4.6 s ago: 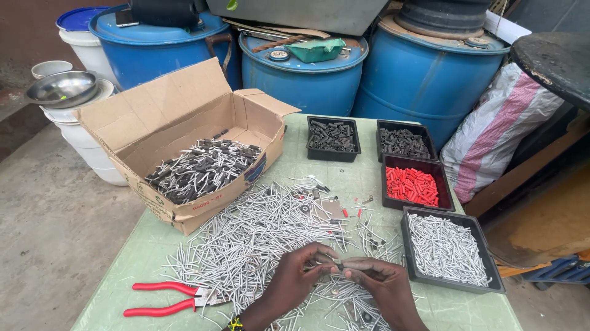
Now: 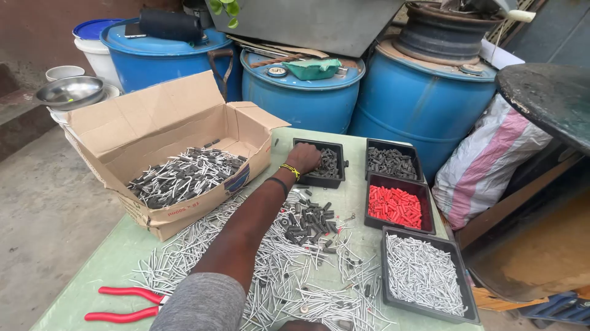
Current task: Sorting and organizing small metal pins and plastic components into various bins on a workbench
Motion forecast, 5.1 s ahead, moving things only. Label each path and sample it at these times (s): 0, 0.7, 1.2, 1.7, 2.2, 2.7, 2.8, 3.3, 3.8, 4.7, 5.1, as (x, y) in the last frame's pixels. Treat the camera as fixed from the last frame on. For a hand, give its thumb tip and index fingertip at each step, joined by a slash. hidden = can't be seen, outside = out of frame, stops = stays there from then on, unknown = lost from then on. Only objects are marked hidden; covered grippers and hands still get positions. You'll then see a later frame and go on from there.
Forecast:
handful of black plastic sleeves: (318, 161) (330, 155) (321, 157) (296, 193) (317, 224) stops
small bunch of metal pins: hidden hidden hidden hidden hidden (304, 293) (306, 293) (316, 292) (331, 286) (336, 293) (332, 299)
left hand: (320, 158)/(311, 159) (337, 154)/(329, 152) (319, 156)/(319, 154) (279, 206)/(297, 193) (267, 247)/(271, 242) (260, 249)/(256, 227) (257, 251)/(263, 235) (287, 266)/(308, 259) (314, 254)/(318, 245) (296, 287)/(306, 275) (304, 296)/(304, 282)

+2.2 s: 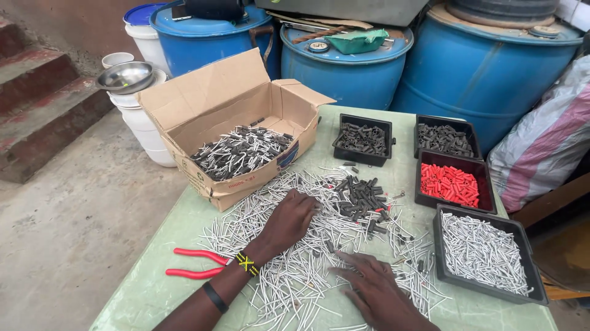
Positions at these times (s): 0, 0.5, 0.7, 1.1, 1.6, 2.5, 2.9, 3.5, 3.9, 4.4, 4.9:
small bunch of metal pins: hidden (352, 253) (355, 253) (365, 252) (378, 248) (384, 254) (381, 258) (375, 256) (373, 253) (368, 251) (381, 245)
black plastic sleeve: hidden hidden hidden hidden hidden (354, 243) (353, 248) (353, 253) (351, 249) (341, 253) hidden
left hand: (315, 212)/(319, 208) (313, 211)/(309, 191) (310, 213)/(316, 198) (335, 230)/(355, 223) (360, 220)/(363, 211) (346, 247)/(355, 236) (355, 254)/(354, 242) (350, 254)/(358, 251) (342, 249)/(356, 246) (351, 257)/(351, 253) (347, 245)/(346, 250)
right hand: (343, 290)/(330, 268) (352, 257)/(348, 249) (356, 257)/(352, 247) (366, 257)/(362, 248) (370, 249)/(367, 238) (371, 254)/(375, 247) (368, 260)/(371, 255) (365, 262)/(369, 253) (367, 259)/(364, 257) (364, 256)/(363, 249) (378, 251)/(379, 241)

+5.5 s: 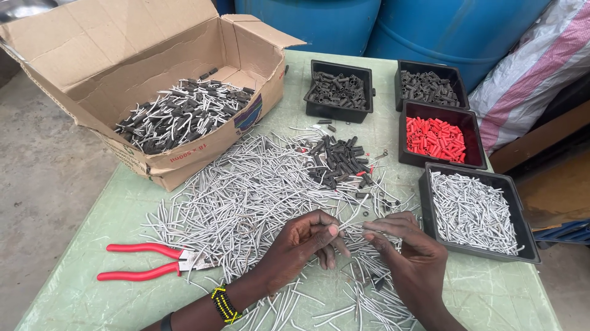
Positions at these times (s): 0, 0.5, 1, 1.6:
left hand: (337, 229)/(339, 238) (340, 231)/(339, 242) (335, 231)/(342, 241) (340, 237)/(345, 249)
right hand: (366, 238)/(368, 227) (367, 239)/(374, 228) (372, 233)/(375, 225) (360, 241)/(359, 237)

